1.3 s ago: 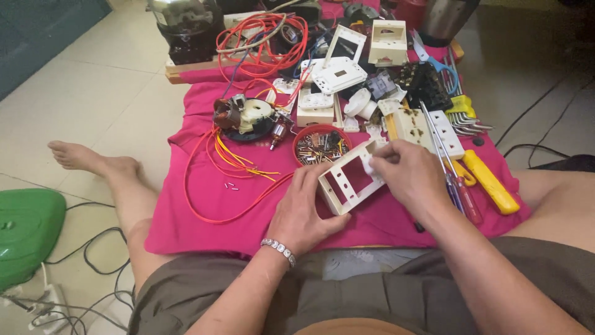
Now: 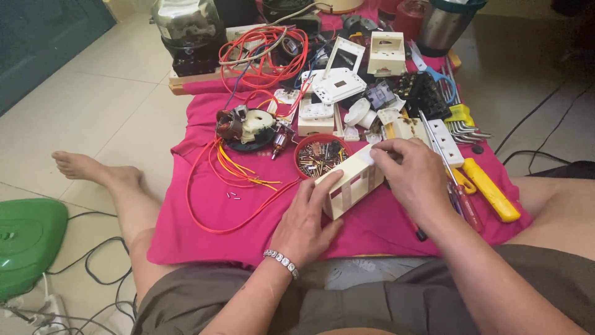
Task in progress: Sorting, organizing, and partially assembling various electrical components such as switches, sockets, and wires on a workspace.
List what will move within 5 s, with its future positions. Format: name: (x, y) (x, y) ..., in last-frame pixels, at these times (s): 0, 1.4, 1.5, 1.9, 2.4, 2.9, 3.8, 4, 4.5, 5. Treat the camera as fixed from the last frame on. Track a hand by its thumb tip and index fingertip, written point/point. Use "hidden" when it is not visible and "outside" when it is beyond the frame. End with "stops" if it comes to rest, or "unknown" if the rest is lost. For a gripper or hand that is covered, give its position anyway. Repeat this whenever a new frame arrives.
cream open-frame switch box: (353, 181) (353, 182) (352, 182) (353, 184) (345, 188) (334, 192) (346, 188) (341, 191) (353, 183) (358, 179)
small white cotton wad: (370, 154) (372, 163) (352, 176) (373, 155) (349, 163) (326, 178) (355, 158) (344, 168) (370, 152) (375, 150)
left hand: (337, 225)/(337, 172) (338, 214)/(333, 170) (338, 215)/(326, 169) (341, 219)/(329, 178) (338, 218)/(328, 182) (337, 218)/(327, 183) (338, 219)/(329, 184) (339, 218)/(330, 183) (339, 219)/(329, 183) (358, 199)/(343, 167)
right hand: (375, 155)/(378, 152) (380, 170)/(381, 163) (363, 180)/(361, 173) (379, 159)/(382, 156) (357, 166)/(360, 163) (333, 180)/(335, 178) (365, 161)/(368, 159) (351, 173)/(354, 171) (377, 155)/(380, 150) (382, 156)/(383, 150)

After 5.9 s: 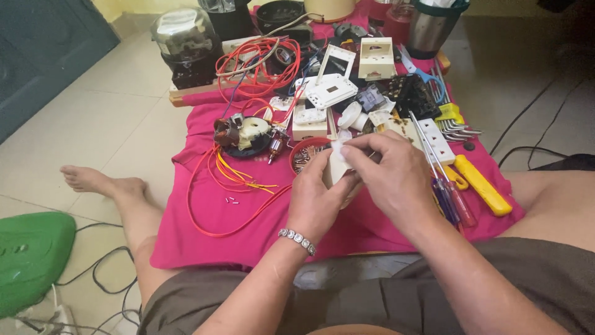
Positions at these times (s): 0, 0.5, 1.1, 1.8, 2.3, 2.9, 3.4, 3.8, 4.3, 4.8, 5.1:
cream open-frame switch box: (340, 170) (336, 173) (339, 171) (345, 174) (349, 179) (345, 179) (343, 179) (353, 184) (345, 200) stops
small white cotton wad: (338, 149) (331, 150) (347, 148) (356, 150) (360, 162) (358, 164) (350, 163) (372, 153) (355, 170) (357, 180) (342, 174)
left hand: (356, 179)/(339, 155) (355, 182)/(337, 159) (356, 182)/(339, 157) (364, 183)/(339, 142) (362, 192)/(348, 151) (359, 192)/(341, 143) (358, 193)/(337, 138) (362, 174)/(330, 133) (347, 199)/(319, 160) (341, 197)/(315, 167) (343, 200)/(320, 168)
right hand: (345, 154)/(348, 147) (338, 154)/(341, 150) (357, 151)/(357, 148) (364, 152)/(362, 144) (375, 166)/(372, 161) (369, 167)/(369, 166) (357, 165)/(356, 154) (383, 157)/(382, 143) (363, 174)/(365, 167) (363, 184)/(365, 180) (348, 177)/(352, 172)

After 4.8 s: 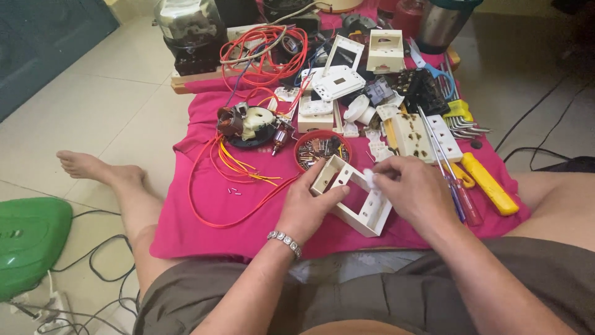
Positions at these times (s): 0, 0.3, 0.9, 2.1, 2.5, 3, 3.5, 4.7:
cream open-frame switch box: (351, 195) (355, 199) (356, 201) (342, 171) (333, 168) (330, 166) (352, 179) (345, 189)
small white cotton wad: (369, 177) (355, 171) (378, 190) (383, 179) (378, 183) (391, 156) (380, 157) (350, 177)
left hand: (353, 194)/(326, 162) (356, 197)/(331, 164) (350, 201)/(329, 169) (338, 179)/(311, 149) (326, 173)/(297, 149) (301, 160)/(293, 157) (324, 167)/(317, 158) (358, 213)/(346, 173)
right hand: (376, 181)/(377, 178) (361, 174)/(365, 169) (386, 194)/(384, 191) (386, 180)/(391, 178) (379, 188)/(385, 185) (394, 163)/(400, 153) (389, 164)/(387, 152) (356, 181)/(356, 174)

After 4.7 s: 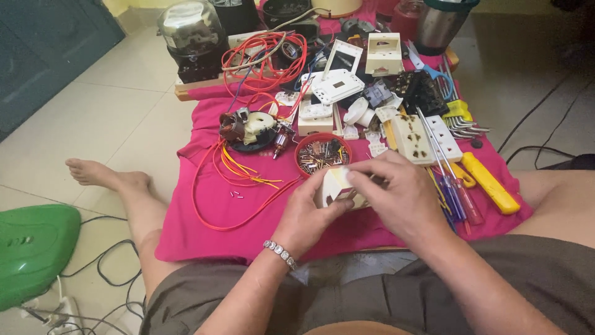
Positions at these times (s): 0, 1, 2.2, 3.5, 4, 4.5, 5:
cream open-frame switch box: (340, 188) (356, 188) (352, 171) (330, 178) (349, 181) (354, 186) (334, 166)
small white cotton wad: (344, 176) (385, 174) (386, 173) (379, 176) (356, 156) (370, 155) (354, 172)
left hand: (353, 211)/(341, 172) (351, 207)/(345, 175) (362, 187)/(340, 155) (321, 178)/(303, 161) (343, 185)/(329, 162) (345, 184)/(337, 168) (321, 167)/(311, 155)
right hand: (350, 179)/(351, 173) (382, 173)/(382, 171) (387, 158)/(382, 157) (388, 180)/(385, 181) (363, 161)/(363, 153) (376, 161)/(379, 154) (357, 181)/(357, 173)

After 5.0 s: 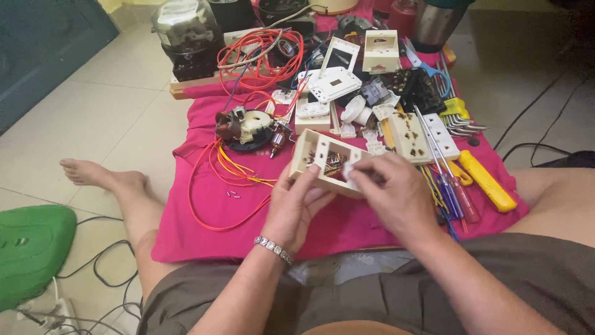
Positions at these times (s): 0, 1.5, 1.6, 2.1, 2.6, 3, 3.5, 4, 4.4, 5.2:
cream open-frame switch box: (330, 164) (297, 142) (302, 139) (342, 106) (382, 61) (386, 65) (384, 65) (382, 62) stops
small white cotton wad: (351, 170) hidden (351, 145) stops
motor assembly on round black base: (244, 129) (244, 129) (244, 129) (244, 129) (244, 129) (249, 135) (247, 132) (247, 120) (241, 99) (225, 100)
red and yellow wire bundle: (225, 177) (225, 177) (225, 177) (225, 177) (225, 177) (225, 177) (225, 177) (246, 168) (248, 167) (241, 169)
left hand: (316, 165)/(307, 153) (248, 126)/(287, 129) (259, 124)/(292, 131) (310, 78)/(329, 102) (251, 123)/(245, 124) (232, 152)/(224, 149) (237, 152)/(219, 139) (236, 138)/(224, 126) (231, 117)/(216, 107) (216, 119)/(203, 109)
right hand: (353, 179)/(353, 171) (353, 149)/(354, 136) (358, 147)/(358, 136) (359, 108)/(365, 102) (402, 65)/(402, 72) (408, 78)/(422, 65) (410, 82)/(420, 69) (401, 92)/(411, 78) stops

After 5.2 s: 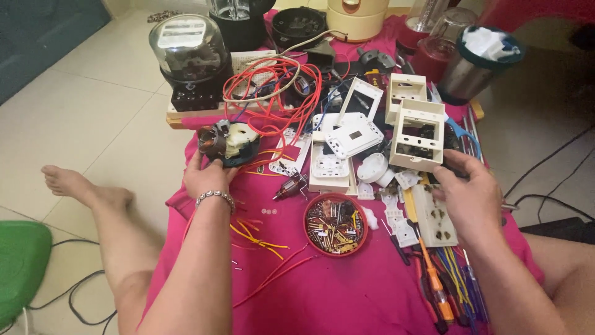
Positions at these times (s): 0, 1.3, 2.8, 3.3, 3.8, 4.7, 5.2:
cream open-frame switch box: (418, 135) (410, 134) (412, 148) stops
red and yellow wire bundle: (242, 230) (236, 226) (225, 225) (227, 219) (221, 217) stops
cream box with white socket insert: (330, 168) (330, 168) (330, 168) (330, 168) (328, 172) (342, 148) (358, 107)
left hand: (217, 164)/(202, 148) (223, 163)/(212, 141) (199, 215)/(179, 222) (222, 200)/(193, 189) (299, 204)/(292, 176) (290, 202)/(294, 179) (291, 202)/(295, 179)
right hand: (439, 173)/(447, 155) (433, 170)/(440, 153) (347, 236)/(339, 227) (348, 226)/(341, 219) (319, 186)/(336, 162) (324, 170)/(352, 145) (346, 136)/(367, 102)

